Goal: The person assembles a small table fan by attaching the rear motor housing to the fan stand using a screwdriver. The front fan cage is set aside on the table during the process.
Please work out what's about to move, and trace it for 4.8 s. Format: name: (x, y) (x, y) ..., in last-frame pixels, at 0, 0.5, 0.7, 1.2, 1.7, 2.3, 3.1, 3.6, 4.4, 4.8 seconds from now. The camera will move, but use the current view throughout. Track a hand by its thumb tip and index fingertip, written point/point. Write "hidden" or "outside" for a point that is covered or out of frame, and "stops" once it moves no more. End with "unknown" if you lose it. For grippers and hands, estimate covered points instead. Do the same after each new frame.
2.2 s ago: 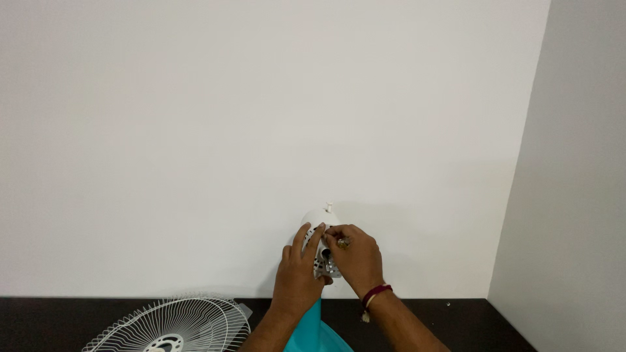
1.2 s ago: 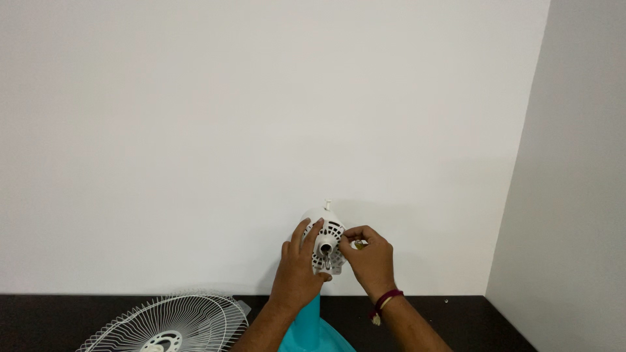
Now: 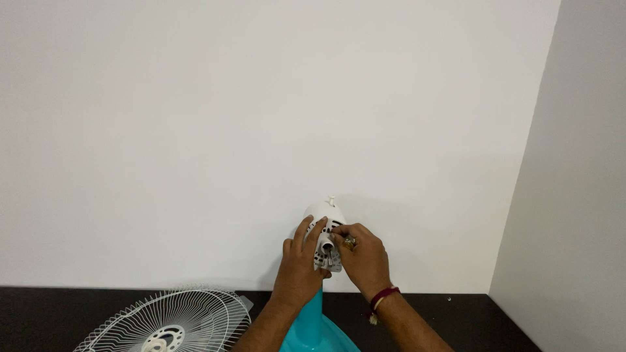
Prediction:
yellow-handled screwdriver: (350, 242) (346, 239) (345, 240) (346, 240) (345, 238) (340, 236) stops

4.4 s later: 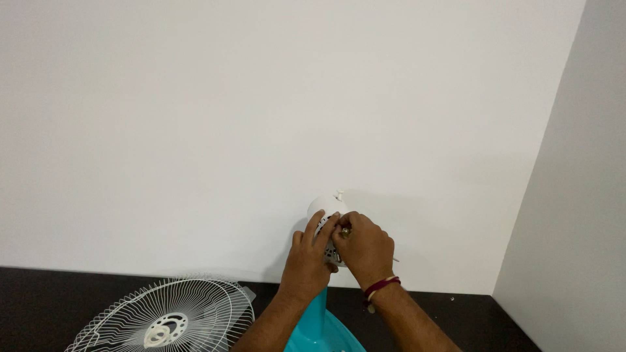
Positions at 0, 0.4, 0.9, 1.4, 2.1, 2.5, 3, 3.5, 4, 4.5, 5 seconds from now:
yellow-handled screwdriver: (346, 232) (347, 231) (345, 232) (363, 243) (372, 242) (369, 243) (358, 242) (356, 238) (365, 240) (365, 236) (356, 233)
small metal screw: hidden hidden hidden (348, 231) (361, 227) (357, 227) (343, 228) (339, 227) (344, 228) (343, 226) (338, 225)
right hand: (337, 227)/(345, 230) (338, 226)/(344, 228) (336, 229)/(347, 239) (349, 236)/(351, 231) (361, 231)/(365, 228) (358, 231)/(361, 228) (344, 234)/(346, 228) (340, 231)/(343, 227) (344, 231)/(348, 228) (342, 231)/(344, 228) (339, 228)/(341, 226)

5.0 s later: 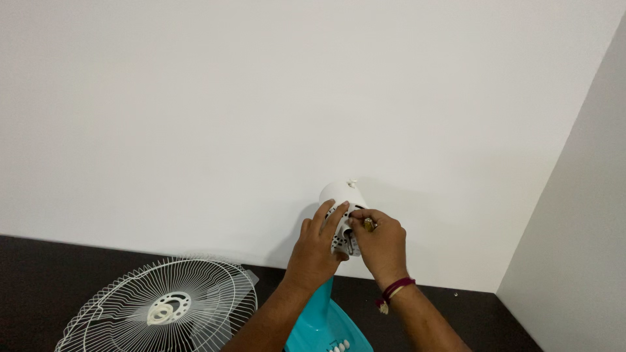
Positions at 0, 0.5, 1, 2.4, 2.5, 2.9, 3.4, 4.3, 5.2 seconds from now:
yellow-handled screwdriver: (369, 225) (372, 230) (374, 224) (377, 236) (378, 235) (382, 234) (380, 232) (387, 208) (371, 245)
right hand: (351, 219)/(353, 217) (354, 222)/(355, 219) (353, 221)/(355, 218) (350, 221)/(354, 222) (351, 223)/(354, 222) (353, 224)/(355, 220) (353, 222)/(357, 222) (383, 208)/(378, 216) (369, 255)/(373, 239)

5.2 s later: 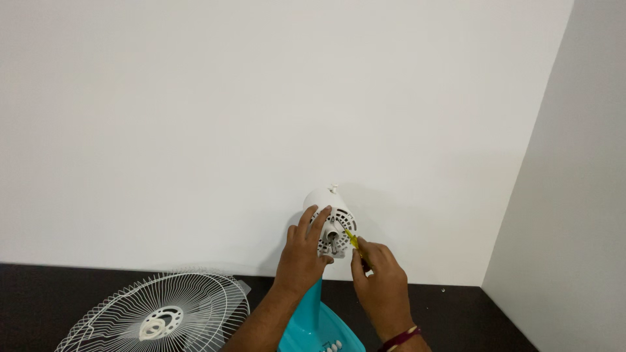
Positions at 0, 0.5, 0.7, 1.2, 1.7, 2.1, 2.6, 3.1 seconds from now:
yellow-handled screwdriver: (355, 244) (347, 246) (347, 245) (346, 248) (345, 246) (342, 244) (344, 237) (345, 242)
right hand: (354, 254)/(357, 239) (345, 258)/(349, 243) (346, 259)/(350, 244) (344, 262)/(349, 248) (343, 261)/(348, 247) (339, 253)/(346, 243) (339, 243)/(350, 246) (341, 248)/(350, 245)

